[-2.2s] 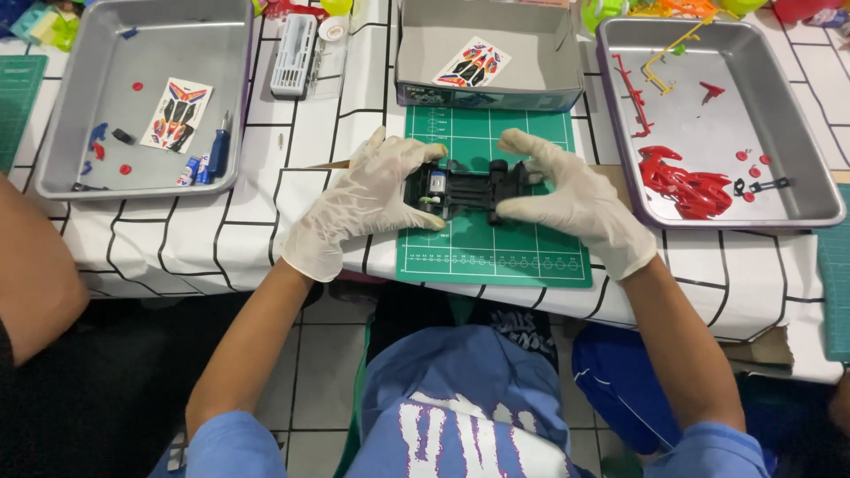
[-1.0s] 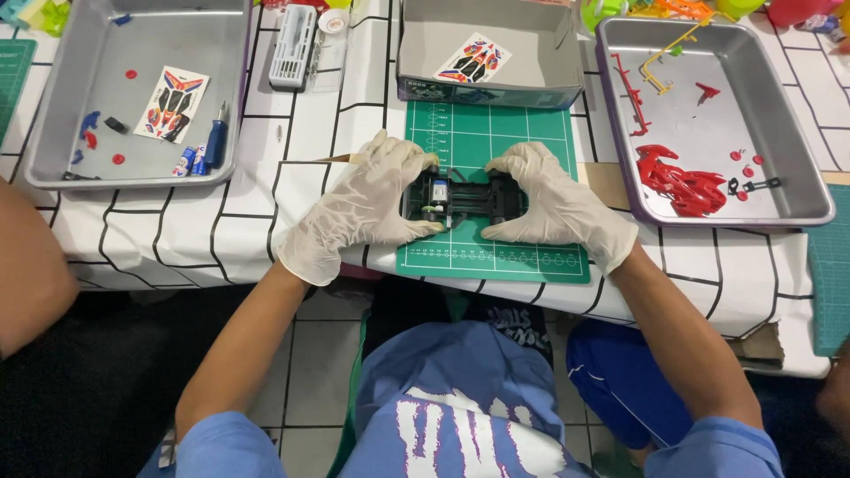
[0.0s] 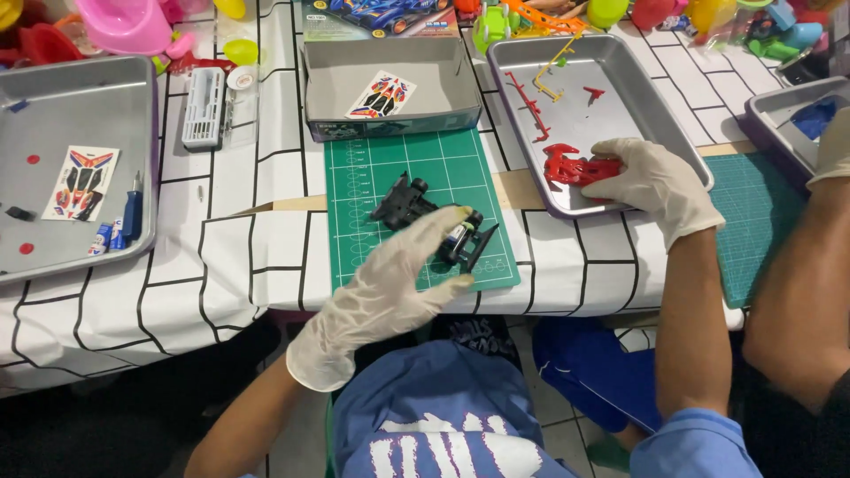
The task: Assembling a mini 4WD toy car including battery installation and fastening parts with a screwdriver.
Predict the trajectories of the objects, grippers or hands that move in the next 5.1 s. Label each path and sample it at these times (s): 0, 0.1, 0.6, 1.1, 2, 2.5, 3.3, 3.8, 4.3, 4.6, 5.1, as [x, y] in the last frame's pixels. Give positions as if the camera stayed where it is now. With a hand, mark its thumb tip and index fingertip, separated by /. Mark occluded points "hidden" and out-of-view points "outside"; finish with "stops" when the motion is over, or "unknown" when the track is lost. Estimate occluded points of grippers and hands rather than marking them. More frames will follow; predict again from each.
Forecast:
black toy car chassis: [432, 222] [438, 226] [422, 207] [417, 214] stops
red car body shell: [582, 167] [583, 163] [582, 163] [593, 172] [588, 111] [421, 280] [427, 350] [442, 350] [447, 347] [449, 355] [449, 348]
small red plastic wing piece: [592, 93] [592, 93] [592, 93] [608, 99] hidden hidden [481, 374] [470, 352] [468, 343] [472, 358] [474, 342]
left hand: [471, 281]/[469, 208] [453, 272]/[439, 188] [442, 242]/[390, 170] [581, 172]/[589, 151] [562, 132]/[584, 112] [433, 282]/[425, 260] [445, 360]/[442, 343] [459, 366]/[450, 342] [460, 353]/[453, 344] [469, 367]/[457, 350] [459, 355]/[453, 347]
right hand: [587, 193]/[596, 148] [589, 186]/[596, 144] [633, 91]/[613, 79] [627, 99]/[615, 92] [603, 108]/[598, 91] [580, 117]/[592, 106] [473, 374]/[488, 368] [461, 345]/[465, 342] [458, 344]/[462, 337] [464, 359]/[472, 349] [459, 359]/[458, 320]

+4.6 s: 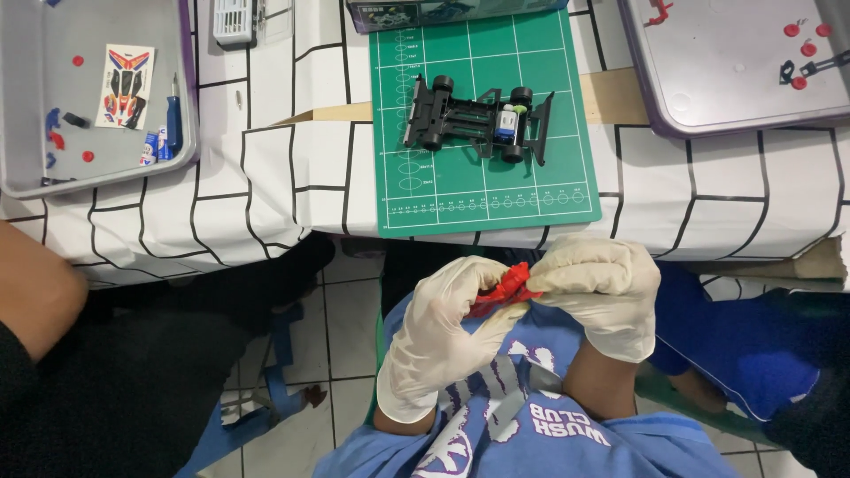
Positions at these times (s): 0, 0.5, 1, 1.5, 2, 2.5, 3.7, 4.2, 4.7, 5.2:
red car body shell: [502, 288] [501, 282] [498, 291] [483, 283] [541, 220] [518, 256] [608, 4] outside [709, 9] [709, 9]
small red plastic wing piece: [529, 293] [535, 277] [539, 285] hidden hidden hidden hidden hidden hidden hidden
long black plastic clip: [825, 65] [825, 65] [825, 65] [825, 65] [825, 65] [825, 65] [825, 65] [759, 70] [691, 76] [619, 82]
left hand: [526, 304]/[513, 285] [515, 290]/[508, 281] [520, 303]/[511, 286] [504, 317]/[468, 225] [506, 279]/[443, 197] [508, 313]/[456, 188] [435, 152]/[432, 56] [434, 164]/[417, 71] [429, 172]/[418, 82] [459, 145]/[445, 54]
right hand: [519, 294]/[530, 284] [514, 295]/[517, 250] [518, 309]/[518, 264] [516, 288]/[528, 241] [610, 210]/[631, 178] [600, 217]/[582, 182] [637, 25]/outside outside [815, 53]/[828, 44] [651, 72]/[627, 70]

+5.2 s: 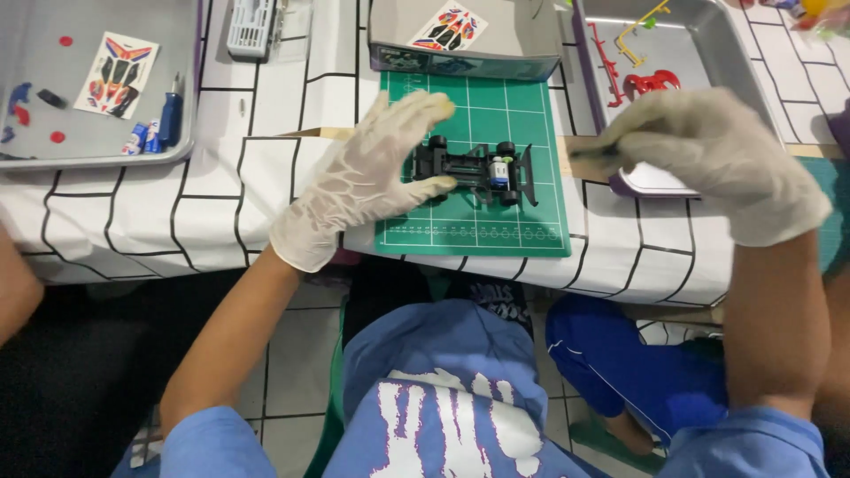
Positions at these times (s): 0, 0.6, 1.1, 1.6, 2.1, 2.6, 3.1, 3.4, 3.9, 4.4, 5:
black toy car chassis: [471, 173] [482, 193] [474, 186] [464, 174] [460, 176] [460, 178] [468, 176] [472, 172] [473, 174] [476, 189] [474, 192]
red car body shell: [651, 88] [651, 88] [651, 88] [651, 88] [651, 88] [651, 88] [651, 88] [651, 88] [681, 108] [483, 174] [474, 186]
long black plastic clip: [594, 153] [494, 142] [472, 159] [467, 167] [463, 173] [464, 172] hidden hidden hidden hidden hidden
left hand: [458, 184]/[454, 108] [492, 154]/[475, 191] [456, 175]/[471, 181] [453, 210]/[441, 135] [455, 208]/[443, 137] [454, 207]/[440, 141] [455, 224]/[442, 120] [433, 213]/[430, 119] [424, 212]/[428, 126] [427, 223]/[428, 127] [430, 225]/[425, 132]
right hand: [619, 149]/[599, 145] [494, 175]/[484, 110] [457, 183]/[457, 135] [473, 189]/[465, 151] [465, 189]/[458, 160] [466, 185]/[459, 161] [477, 162]/[470, 125] [649, 123]/[711, 86] [666, 136]/[698, 102] [521, 201]/[488, 148] [510, 218]/[482, 170]

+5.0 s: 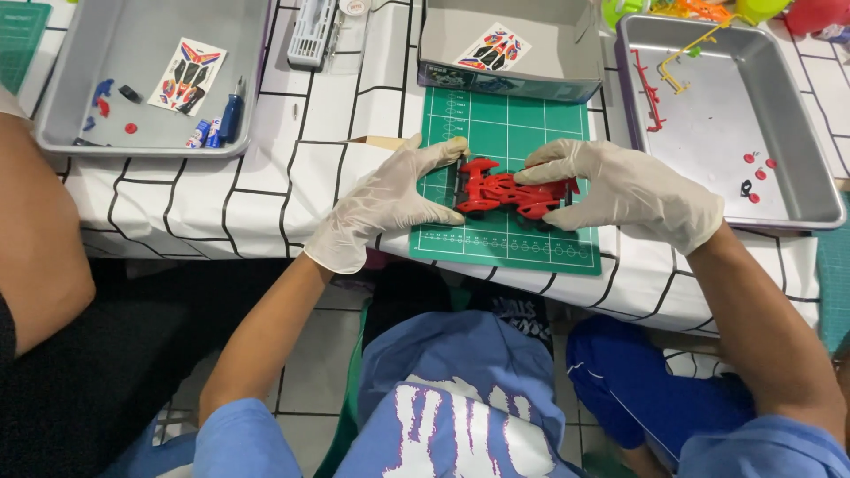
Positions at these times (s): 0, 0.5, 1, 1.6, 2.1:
black toy car chassis: [507, 202] [504, 199] [512, 199] [524, 198] [559, 141]
red car body shell: [515, 191] [508, 189] [514, 191] [524, 183] [540, 152]
left hand: [463, 230]/[465, 141] [461, 230]/[463, 142] [462, 227]/[467, 133] [492, 213]/[513, 164] [514, 204]/[516, 122]
right hand: [543, 228]/[518, 180] [540, 224]/[512, 178] [545, 235]/[518, 176] [550, 196]/[576, 193] [556, 159]/[595, 138]

